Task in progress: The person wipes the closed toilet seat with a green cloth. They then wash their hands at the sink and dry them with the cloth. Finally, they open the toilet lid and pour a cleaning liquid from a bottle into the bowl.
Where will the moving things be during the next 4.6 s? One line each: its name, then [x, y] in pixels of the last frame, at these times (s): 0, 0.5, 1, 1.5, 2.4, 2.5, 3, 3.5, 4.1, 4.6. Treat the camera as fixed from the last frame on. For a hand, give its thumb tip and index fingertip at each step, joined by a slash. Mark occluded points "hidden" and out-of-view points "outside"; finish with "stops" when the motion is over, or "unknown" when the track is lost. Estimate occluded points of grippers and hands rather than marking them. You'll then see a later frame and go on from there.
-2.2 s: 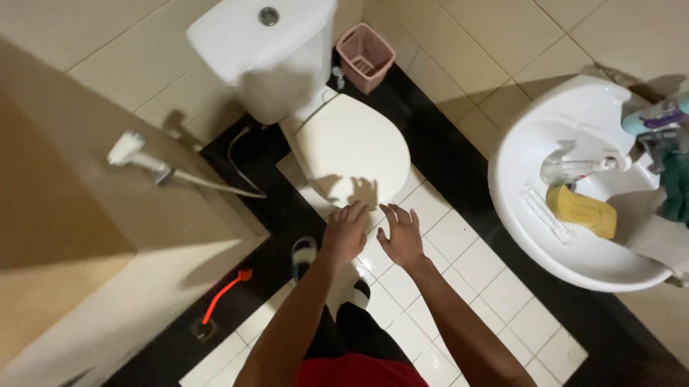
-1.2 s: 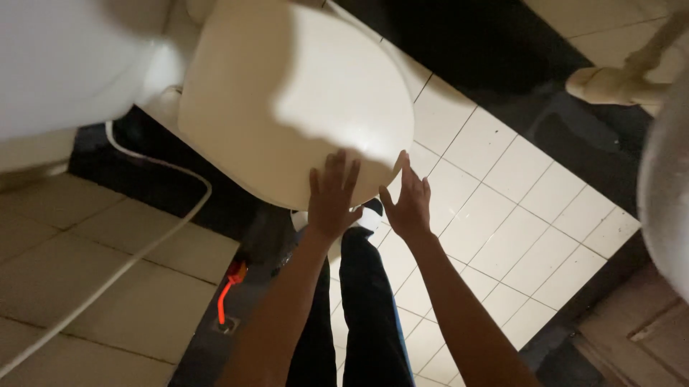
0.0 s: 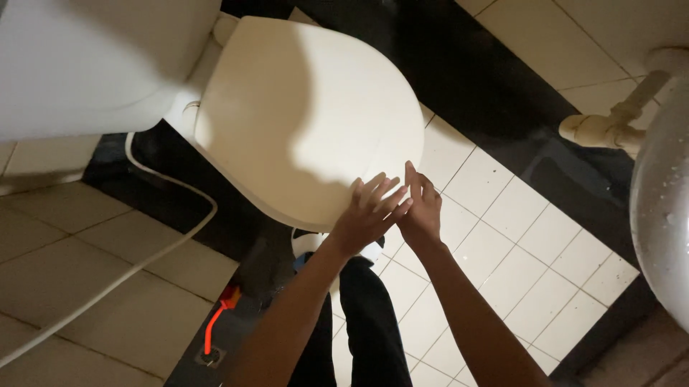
white toilet lid and seat: [310, 124] [305, 132] [234, 120] [171, 78] [151, 63] [164, 69] stops
left hand: [394, 212]/[411, 199] [359, 219]/[371, 205] [248, 217]/[228, 186] [147, 186]/[81, 140] [156, 153]/[72, 78] [226, 157]/[179, 85] outside outside outside outside
right hand: [397, 200]/[410, 164] [389, 207]/[389, 166] [286, 180]/[245, 136] [142, 136]/[78, 51] [178, 155]/[133, 45] [246, 165]/[239, 64] outside outside outside outside

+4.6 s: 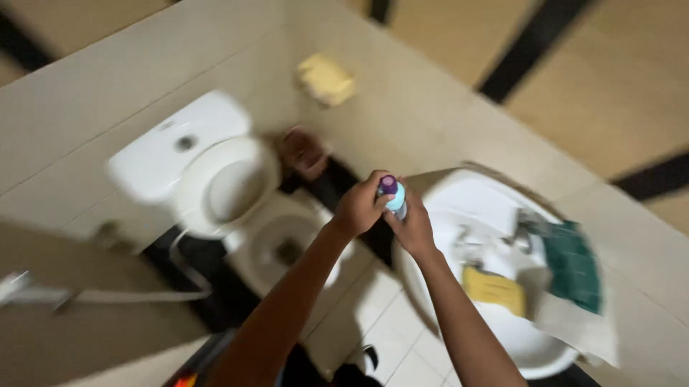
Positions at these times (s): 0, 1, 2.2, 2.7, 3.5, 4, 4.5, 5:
light blue cleaner bottle: [395, 202] [243, 202] [269, 251] [309, 276] [294, 245] [326, 218] [296, 257] [319, 239]
purple bottle cap: [388, 185] [232, 187] [205, 134] stops
left hand: [393, 195]/[389, 175] [221, 196]/[201, 170] [251, 243]/[235, 227] [276, 261]/[275, 258] [269, 249]/[270, 240] [275, 249]/[276, 241] [272, 245]/[273, 234] [305, 263]/[299, 238]
right hand: [386, 211]/[405, 177] [225, 213]/[230, 182] [255, 258]/[259, 230] [294, 284]/[295, 260] [288, 260]/[290, 248] [316, 234]/[325, 224] [295, 264]/[291, 250] [306, 250]/[315, 239]

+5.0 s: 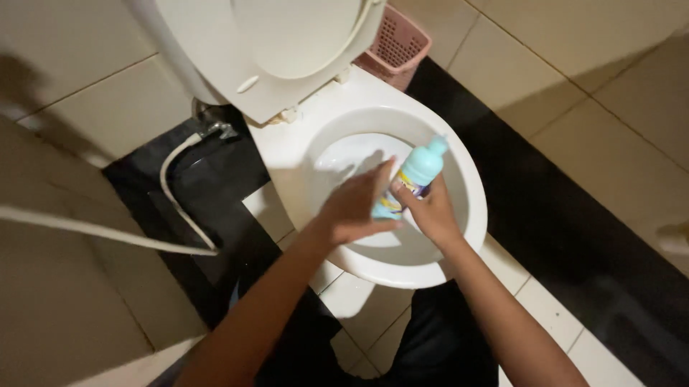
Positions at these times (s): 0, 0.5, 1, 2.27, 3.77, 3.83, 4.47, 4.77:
light blue cleaner bottle: [410, 181] [385, 228] [406, 216] [348, 226] [371, 35] [372, 20] outside outside
left hand: [395, 219]/[390, 159] [364, 225]/[399, 219] [393, 230]/[409, 202] [347, 241]/[348, 231] outside outside outside outside
right hand: [396, 194]/[411, 175] [446, 189]/[455, 170] [446, 190]/[452, 171] [457, 173]/[464, 155] [351, 49]/[365, 25] [353, 38]/[365, 22] outside outside

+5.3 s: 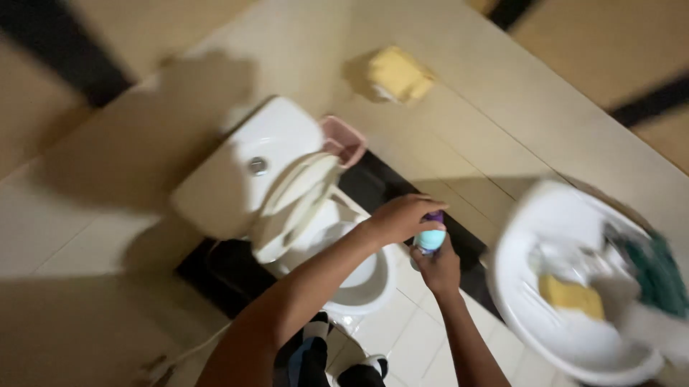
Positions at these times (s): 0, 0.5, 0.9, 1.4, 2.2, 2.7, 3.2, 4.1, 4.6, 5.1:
light blue cleaner bottle: [430, 241] [540, 305] [613, 332] [612, 247] [590, 206] [585, 218] [577, 224] [403, 213] [379, 181] [327, 117]
purple bottle cap: [434, 217] [571, 293] [653, 324] [646, 237] [611, 201] [606, 213] [595, 216] [399, 208] [384, 169] [324, 105]
left hand: [442, 226]/[446, 205] [551, 300]/[622, 262] [629, 339]/outside [623, 247]/[636, 220] [589, 209]/[599, 180] [561, 223]/[568, 192] [543, 230]/[552, 199] [404, 207]/[400, 198] [386, 183]/[374, 161] [330, 123]/[320, 107]
right hand: [414, 247]/[433, 230] [515, 305]/[542, 304] [563, 318]/[596, 321] [571, 246]/[592, 240] [571, 208]/[595, 194] [565, 222]/[605, 203] [558, 223]/[587, 210] [390, 223]/[391, 194] [374, 191]/[379, 170] [324, 133]/[331, 104]

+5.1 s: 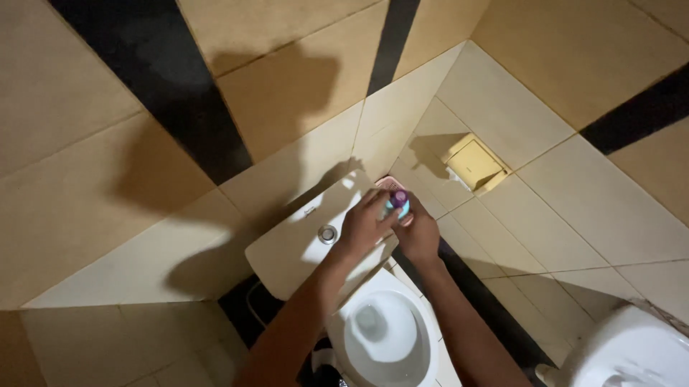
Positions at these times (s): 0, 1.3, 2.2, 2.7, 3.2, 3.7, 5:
light blue cleaner bottle: [397, 207] [361, 200] [349, 214] stops
purple bottle cap: [398, 198] [368, 192] [353, 203] stops
clear spray bottle with white trigger: outside outside outside outside outside [682, 367] [300, 237]
left hand: [400, 214]/[393, 196] [366, 207]/[357, 182] [444, 246]/[448, 225] outside outside [651, 352]/[662, 339] [306, 232]/[302, 217]
right hand: [391, 219]/[402, 193] [356, 210]/[368, 182] [432, 247]/[458, 217] outside outside [617, 342]/[634, 331] [310, 232]/[309, 214]

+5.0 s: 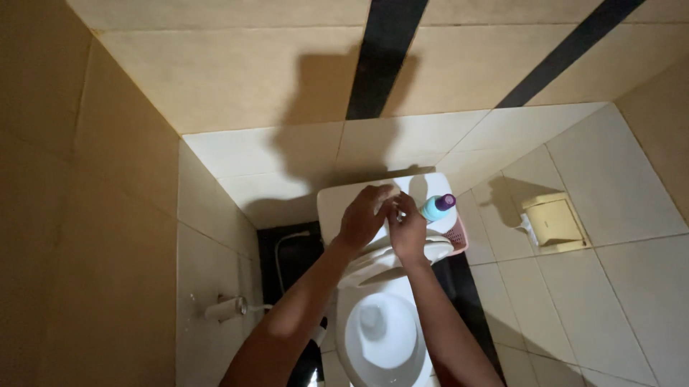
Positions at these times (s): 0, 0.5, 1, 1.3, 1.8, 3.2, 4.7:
light blue cleaner bottle: [433, 210] [433, 210] [433, 210] [433, 210] [433, 210] [571, 311] outside
purple bottle cap: [446, 201] [446, 201] [446, 201] [446, 201] [446, 201] [595, 320] outside
clear spray bottle with white trigger: [392, 201] [380, 202] [379, 216] [379, 207] [382, 205] [537, 267] outside
left hand: [388, 204]/[391, 189] [385, 220]/[373, 188] [381, 214]/[381, 199] [382, 216]/[379, 193] [385, 213]/[385, 194] [544, 276]/[559, 265] outside
right hand: [388, 207]/[395, 192] [381, 226]/[407, 202] [372, 232]/[399, 196] [375, 227]/[402, 190] [379, 218]/[395, 185] [558, 308]/[614, 310] outside

